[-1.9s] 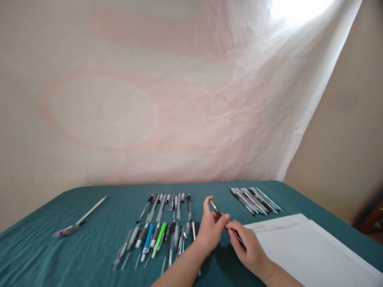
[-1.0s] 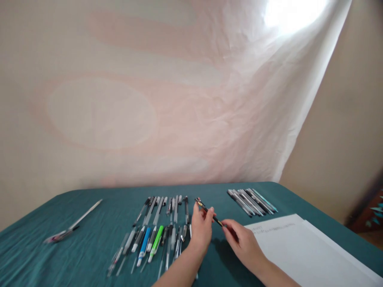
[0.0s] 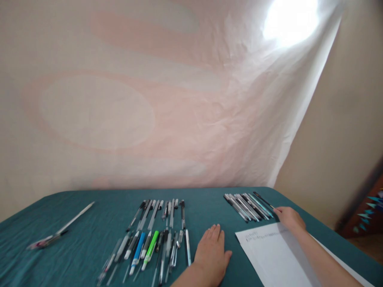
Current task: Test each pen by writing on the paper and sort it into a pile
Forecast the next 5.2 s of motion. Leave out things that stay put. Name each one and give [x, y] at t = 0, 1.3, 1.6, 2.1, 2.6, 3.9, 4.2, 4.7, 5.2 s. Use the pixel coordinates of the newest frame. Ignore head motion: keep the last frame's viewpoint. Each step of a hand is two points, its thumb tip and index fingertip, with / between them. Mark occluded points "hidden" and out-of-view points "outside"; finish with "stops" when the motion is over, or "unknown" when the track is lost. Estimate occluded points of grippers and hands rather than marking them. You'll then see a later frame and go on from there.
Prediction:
clear pen with black grip: [183, 214] [183, 214] [183, 214] [195, 212] [200, 224] [202, 229] [201, 229] [200, 229] [197, 223]
left hand: [232, 251]/[226, 232] [224, 273]/[226, 265] [200, 243]/[199, 241] [182, 225]/[178, 229] [184, 214]/[183, 221] [173, 191]/[174, 194] [172, 190]/[173, 193] [172, 190]/[173, 193] [185, 195]/[185, 199]
right hand: [275, 210]/[274, 213] [196, 216]/[195, 208] [183, 214]/[186, 203] [198, 215]/[198, 208] [202, 222]/[200, 213] [202, 232]/[198, 225] [201, 231]/[197, 224] [200, 231]/[197, 224] [195, 224]/[194, 219]

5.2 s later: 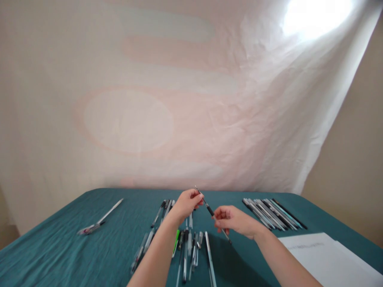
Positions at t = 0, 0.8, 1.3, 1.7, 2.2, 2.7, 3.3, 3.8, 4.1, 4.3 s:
left hand: [204, 196]/[204, 200] [200, 214]/[204, 204] [202, 214]/[203, 208] [206, 213]/[206, 215] [208, 217]/[210, 217] [204, 200]/[204, 198] [206, 200]/[206, 199] [210, 203]/[207, 200] [210, 203]/[208, 202] [210, 202]/[209, 203]

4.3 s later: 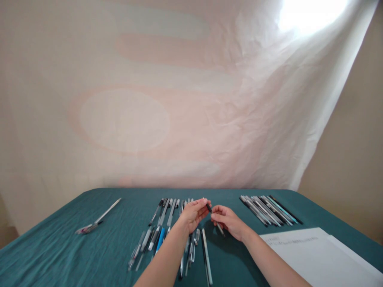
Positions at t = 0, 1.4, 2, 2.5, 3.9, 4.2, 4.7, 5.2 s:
clear pen with black grip: [216, 220] [215, 214] [213, 213] [214, 213] [252, 202] [307, 214] [310, 232] [307, 232]
left hand: [207, 200]/[206, 201] [206, 200]/[206, 199] [206, 200]/[206, 199] [205, 200]/[205, 200] [229, 203]/[234, 205] outside/[285, 271] outside/[291, 282] outside/[289, 281]
right hand: [213, 216]/[213, 215] [210, 211]/[212, 213] [212, 210]/[212, 217] [213, 209]/[211, 217] [249, 202]/[242, 195] [287, 210]/[291, 211] [288, 227]/[285, 226] [287, 230]/[291, 238]

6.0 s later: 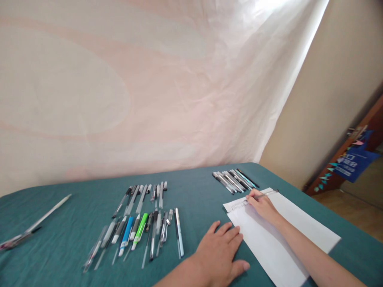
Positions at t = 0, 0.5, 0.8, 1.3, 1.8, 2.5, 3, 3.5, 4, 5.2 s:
clear pen with black grip: [262, 195] [260, 196] [258, 198] [252, 201] [251, 201] [206, 218] [198, 213] [194, 202] [238, 182] [245, 178]
right hand: [248, 197]/[251, 202] [249, 197]/[251, 202] [250, 196]/[252, 202] [249, 196]/[251, 201] [247, 197]/[247, 197] [215, 210]/[209, 203] [220, 203]/[210, 194] [230, 189]/[227, 180] [245, 179]/[247, 172] [251, 178]/[249, 178]

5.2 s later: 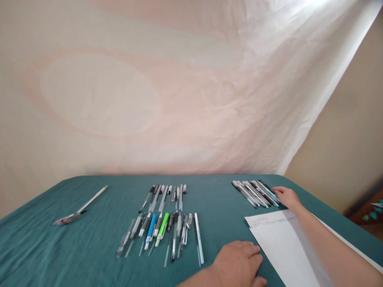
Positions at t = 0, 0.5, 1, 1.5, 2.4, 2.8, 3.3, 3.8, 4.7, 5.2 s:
white pen: [199, 238] [199, 238] [199, 238] [217, 230] [209, 218] [209, 223] [208, 223] [208, 218] stops
thin ink refill: hidden hidden hidden hidden [201, 208] [190, 191] [191, 192] [200, 194] hidden hidden
left hand: outside/[264, 262] outside/[258, 266] [186, 205]/[187, 209] [195, 208]/[192, 209] [200, 192]/[200, 196] [184, 173]/[185, 175] [186, 174]/[188, 176] [201, 188]/[203, 193] [190, 230]/[190, 224] [190, 231]/[189, 225]
right hand: [277, 192]/[274, 190] [268, 187]/[269, 183] [199, 236]/[198, 214] [217, 227]/[210, 213] [207, 214]/[205, 219] [204, 219]/[202, 226] [204, 219]/[202, 226] [206, 216]/[201, 218] stops

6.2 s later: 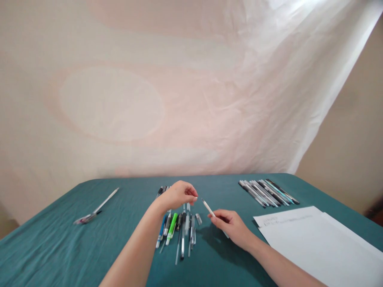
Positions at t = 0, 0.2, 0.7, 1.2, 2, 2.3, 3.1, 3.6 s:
white pen: [216, 219] [215, 220] [215, 220] [214, 220] [216, 215] [216, 213] [215, 212] [215, 210]
small pen tip cone: [196, 198] [197, 198] [198, 200] [200, 205] hidden hidden hidden hidden
left hand: [197, 200]/[197, 200] [198, 199]/[198, 200] [199, 203]/[199, 203] [202, 208]/[202, 208] [203, 206]/[203, 206] [201, 205]/[202, 206] [200, 204]/[201, 204] [198, 203]/[199, 203]
right hand: [213, 219]/[208, 221] [212, 220]/[208, 222] [212, 220]/[210, 226] [212, 222]/[210, 224] [213, 218]/[218, 217] [216, 213]/[214, 217] [214, 216]/[218, 213] [217, 211]/[216, 211]

